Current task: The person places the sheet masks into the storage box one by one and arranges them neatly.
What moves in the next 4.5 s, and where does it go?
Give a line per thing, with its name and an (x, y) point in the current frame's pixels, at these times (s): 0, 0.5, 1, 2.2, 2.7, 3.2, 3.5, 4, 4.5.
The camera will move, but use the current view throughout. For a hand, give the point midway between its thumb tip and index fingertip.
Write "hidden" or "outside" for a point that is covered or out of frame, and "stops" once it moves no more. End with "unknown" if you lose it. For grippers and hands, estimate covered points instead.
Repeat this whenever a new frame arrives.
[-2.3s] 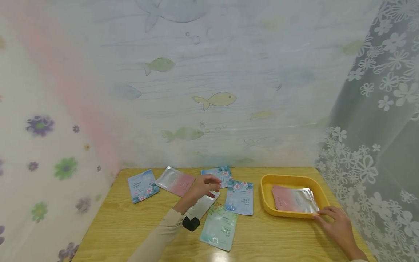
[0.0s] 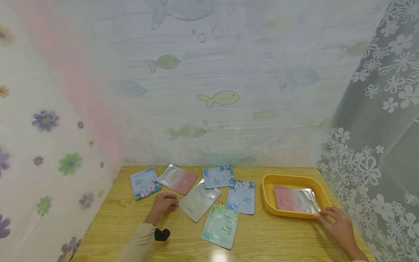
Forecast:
silver-white sheet mask packet: (199, 200) (199, 200) (200, 200) (201, 202) (199, 202) (192, 204) (191, 203) (197, 199) (205, 194)
left hand: (176, 199) (181, 203) (181, 202) (181, 203) (178, 202) (170, 206) (168, 206) (174, 201) (182, 195)

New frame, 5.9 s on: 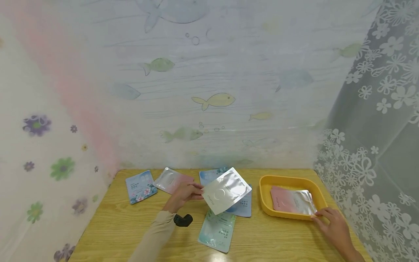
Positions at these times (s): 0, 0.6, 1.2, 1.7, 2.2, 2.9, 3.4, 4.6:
silver-white sheet mask packet: (226, 191) (235, 189) (247, 188) (260, 188) (270, 187) (284, 190) (291, 196) (291, 201)
left hand: (202, 189) (211, 187) (223, 185) (235, 182) (245, 181) (263, 178) (272, 181) (273, 192)

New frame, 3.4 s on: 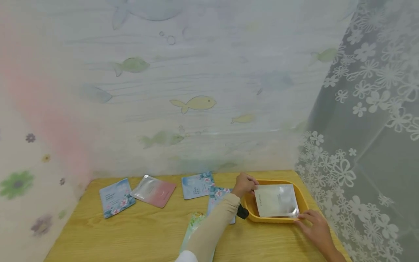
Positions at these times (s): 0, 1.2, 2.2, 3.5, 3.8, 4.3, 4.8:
left hand: (256, 186) (257, 198) (229, 187) (185, 205) (181, 211) (179, 223) (181, 235)

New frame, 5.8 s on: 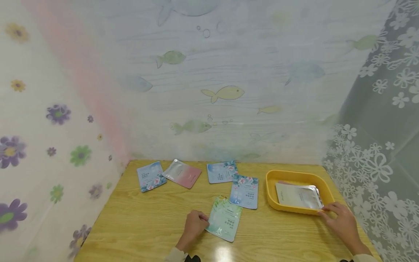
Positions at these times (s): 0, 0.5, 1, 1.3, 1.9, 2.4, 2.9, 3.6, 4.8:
green leafy sheet mask packet: (224, 219) (218, 219) (216, 220) (214, 222) (212, 225) (210, 224) (212, 218) (219, 208) (240, 190)
left hand: (206, 222) (199, 220) (197, 221) (195, 221) (193, 220) (190, 218) (192, 215) (199, 205) (219, 186)

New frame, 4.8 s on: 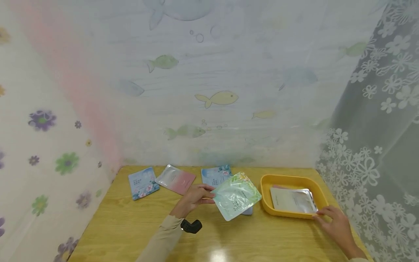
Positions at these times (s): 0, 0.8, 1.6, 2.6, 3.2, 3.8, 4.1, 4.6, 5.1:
green leafy sheet mask packet: (236, 196) (251, 192) (268, 190) (286, 191) (290, 196) (296, 199) stops
left hand: (214, 192) (230, 185) (246, 179) (266, 178) (274, 182) (278, 185) (277, 186) (273, 185) (263, 175)

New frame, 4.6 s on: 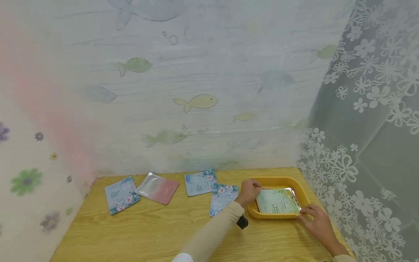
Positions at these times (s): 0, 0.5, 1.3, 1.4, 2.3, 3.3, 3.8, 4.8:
blue floral sheet mask packet: (223, 199) (223, 199) (223, 199) (223, 199) (223, 199) (223, 199) (223, 199) (224, 212)
left hand: (258, 188) (247, 178) (228, 179) (226, 180) (211, 194) (208, 205) (209, 210) (209, 212)

